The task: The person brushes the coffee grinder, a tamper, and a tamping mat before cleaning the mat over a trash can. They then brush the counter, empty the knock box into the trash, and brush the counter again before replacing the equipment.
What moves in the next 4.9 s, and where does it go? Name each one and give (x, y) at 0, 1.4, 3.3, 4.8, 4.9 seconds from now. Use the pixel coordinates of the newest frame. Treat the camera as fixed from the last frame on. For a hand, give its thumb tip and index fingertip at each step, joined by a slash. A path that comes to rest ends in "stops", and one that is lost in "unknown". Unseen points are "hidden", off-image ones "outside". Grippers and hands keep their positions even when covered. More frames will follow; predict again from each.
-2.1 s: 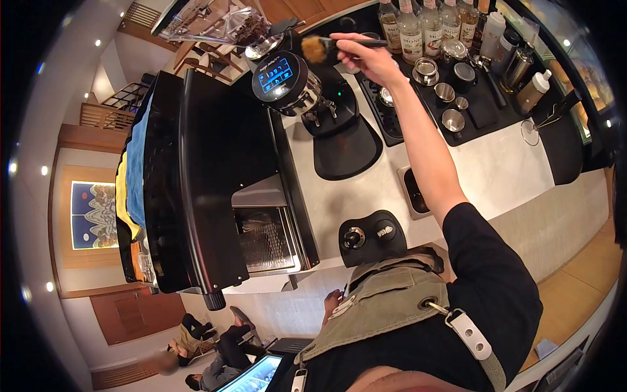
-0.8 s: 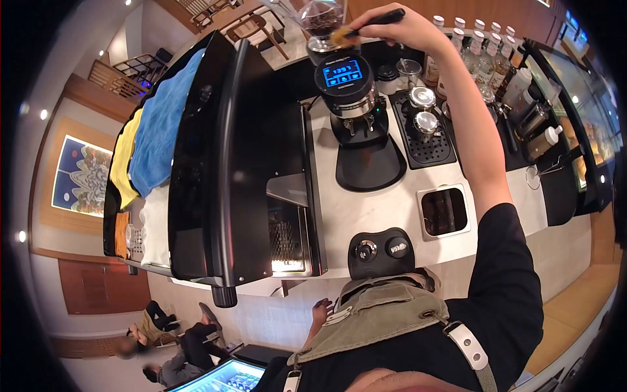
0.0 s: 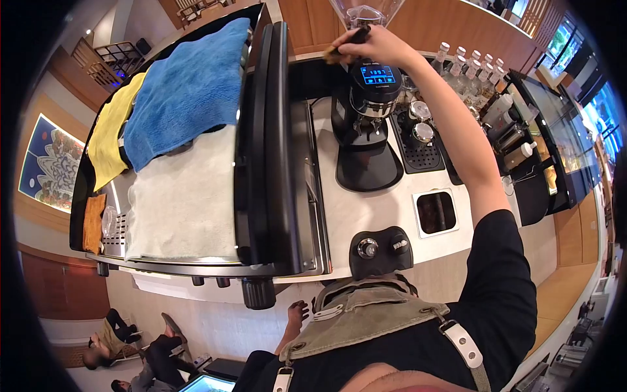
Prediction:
black-handled brush with tan bristles: (348, 44) (329, 61) (347, 146) (382, 130) (380, 129)
left hand: (304, 302)/(303, 299) (299, 307)/(297, 310) (299, 302)/(301, 298) (292, 301)/(292, 299) (293, 301)/(293, 299)
right hand: (344, 49)/(341, 45) (326, 71)/(337, 65) (344, 145)/(347, 140) (374, 131)/(374, 127) (376, 129)/(379, 126)

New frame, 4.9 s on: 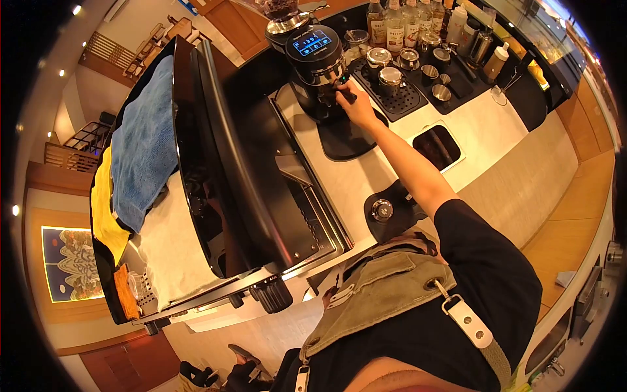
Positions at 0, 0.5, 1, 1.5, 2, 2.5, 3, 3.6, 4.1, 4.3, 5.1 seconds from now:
black-handled brush with tan bristles: (343, 91) (331, 107) (308, 109) (317, 121) (348, 110) (352, 109) (369, 99) (337, 120) (373, 104) (431, 111) (544, 334)
left hand: (335, 286)/(336, 284) (338, 288)/(340, 285) (333, 288)/(336, 285) (333, 293)/(336, 289) (330, 292)/(334, 290) (340, 293)/(340, 290) (349, 292)/(346, 289) (354, 296)/(351, 292) (369, 289)/(367, 289) (379, 270)/(377, 266) (525, 291)/(514, 308)
right hand: (338, 93)/(341, 88) (329, 107)/(332, 100) (310, 121)/(310, 107) (318, 128)/(322, 119) (343, 115)/(346, 109) (349, 113)/(352, 107) (365, 103)/(367, 98) (333, 124)/(336, 117) (371, 108)/(374, 103) (430, 115)/(428, 112) (541, 334)/(544, 330)

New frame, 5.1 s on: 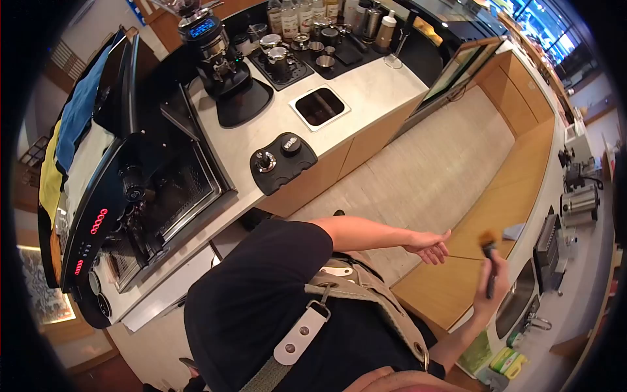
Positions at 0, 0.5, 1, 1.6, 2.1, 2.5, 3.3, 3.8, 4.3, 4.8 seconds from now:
black-handled brush with tan bristles: (491, 263) (479, 251) (401, 177) (402, 120) (360, 88) (350, 72) (368, 73) (413, 78) (406, 77) (414, 78)
left hand: (450, 228)/(446, 255) (446, 210)/(444, 228) (369, 195)/(369, 207) (293, 224)/(293, 227) (302, 217)/(302, 221) (299, 217)/(299, 220) (293, 231)/(293, 233) (297, 230)/(297, 230) (305, 244)/(302, 241) (294, 215)/(293, 217)
right hand: (486, 262)/(489, 258) (461, 250)/(463, 249) (395, 177)/(395, 173) (393, 116)/(398, 117) (360, 89)/(362, 91) (347, 71)/(351, 76) (366, 73)/(370, 76) (408, 79)/(414, 84) (402, 77)/(406, 79) (411, 76)/(413, 81)

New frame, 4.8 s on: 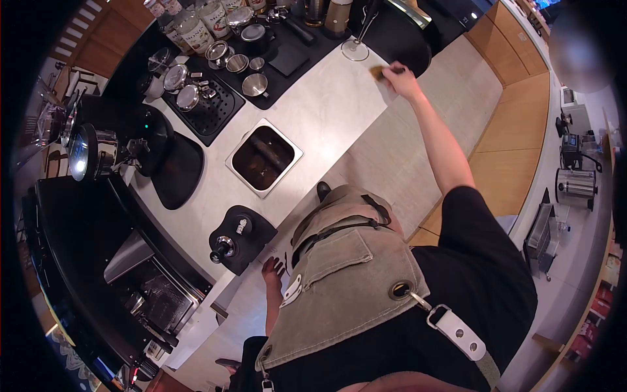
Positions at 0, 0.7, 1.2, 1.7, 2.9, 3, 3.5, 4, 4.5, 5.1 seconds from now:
black-handled brush with tan bristles: (388, 72) (421, 112) (296, 120) (249, 210) (362, 172) (368, 145) (351, 122) (305, 170) (349, 313) (320, 363)
round black and steel coffee distributor: (242, 225) (242, 225) (242, 225) (242, 225) (241, 219) (240, 219) (241, 208) (270, 228) (289, 294) (322, 346)
left hand: (272, 258)/(272, 255) (277, 240)/(279, 238) (269, 280)/(272, 277) (285, 298)/(286, 294) (256, 225)/(238, 210) (256, 225)/(237, 211) (222, 219)/(239, 199) (244, 236)/(278, 225) (265, 309)/(291, 298) (304, 360)/(319, 351)
right hand: (383, 71)/(386, 74) (414, 106)/(418, 108) (294, 124)/(302, 121) (245, 217)/(251, 211) (353, 179)/(352, 175) (355, 149)/(353, 142) (340, 133)/(331, 126) (304, 187)/(289, 186) (334, 323)/(325, 326) (323, 365)/(314, 368)

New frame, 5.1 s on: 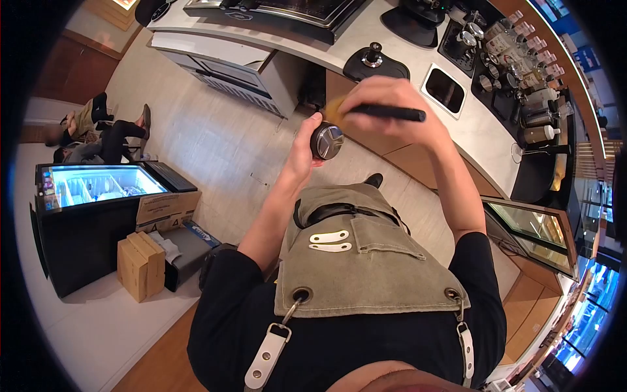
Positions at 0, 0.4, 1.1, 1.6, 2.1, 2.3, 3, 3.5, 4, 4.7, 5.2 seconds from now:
black-handled brush with tan bristles: (374, 111) (343, 110) (383, 159) (463, 175) (497, 186) (503, 188) (479, 158) (456, 141) (388, 98) (390, 132) (419, 114)
round black and steel coffee distributor: (326, 141) (302, 151) (335, 153) (420, 142) (504, 142) stops
steel tamper with black handle: (372, 56) (372, 56) (372, 56) (372, 56) (372, 56) (372, 56) (374, 58) (371, 105) (355, 131) (351, 105) (361, 105)
left hand: (314, 114)/(330, 133) (282, 123)/(310, 139) (328, 133)/(346, 154) (429, 124)/(432, 149) (507, 153)/(507, 138) (507, 152)/(510, 137) (380, 61)/(375, 53) (364, 90)/(367, 100) (344, 113)/(347, 123) (336, 93)/(341, 104) (349, 90)/(355, 99)
right hand: (360, 118)/(354, 107) (339, 127)/(337, 115) (370, 164)/(371, 154) (455, 175)/(457, 172) (493, 182)/(496, 179) (499, 184)/(502, 180) (469, 155)/(470, 149) (434, 132)/(437, 127) (386, 108)/(390, 103) (385, 130)/(390, 121) (408, 116)/(413, 117)

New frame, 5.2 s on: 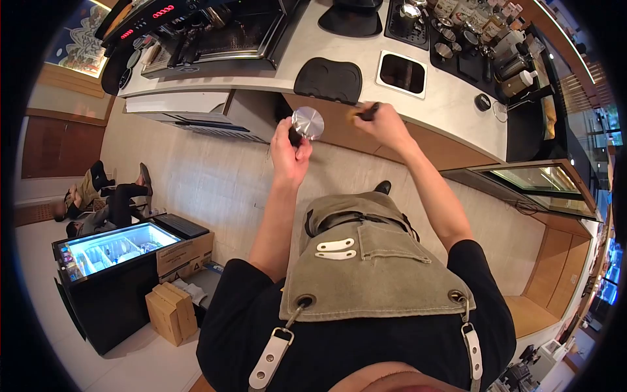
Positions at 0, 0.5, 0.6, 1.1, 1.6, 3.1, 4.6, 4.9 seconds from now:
black-handled brush with tan bristles: (364, 114) (373, 113) (381, 123) (367, 185) (355, 136) (384, 146) (380, 172) (382, 170)
steel tamper with black handle: (305, 125) (305, 131) (301, 134) (304, 166) (306, 158) (311, 157) (299, 141) (289, 142)
left hand: (286, 117)/(295, 124) (286, 128)/(300, 128) (290, 133)/(304, 135) (294, 150)/(306, 156) (293, 144)/(317, 154) (287, 134)/(337, 144) (297, 134)/(303, 120) (301, 140)/(290, 120)
right hand: (352, 121)/(360, 119) (358, 121)/(366, 116) (363, 129)/(368, 126) (354, 188)/(354, 178) (336, 139)/(335, 124) (369, 153)/(368, 137) (367, 175)/(366, 163) (369, 172)/(368, 160)

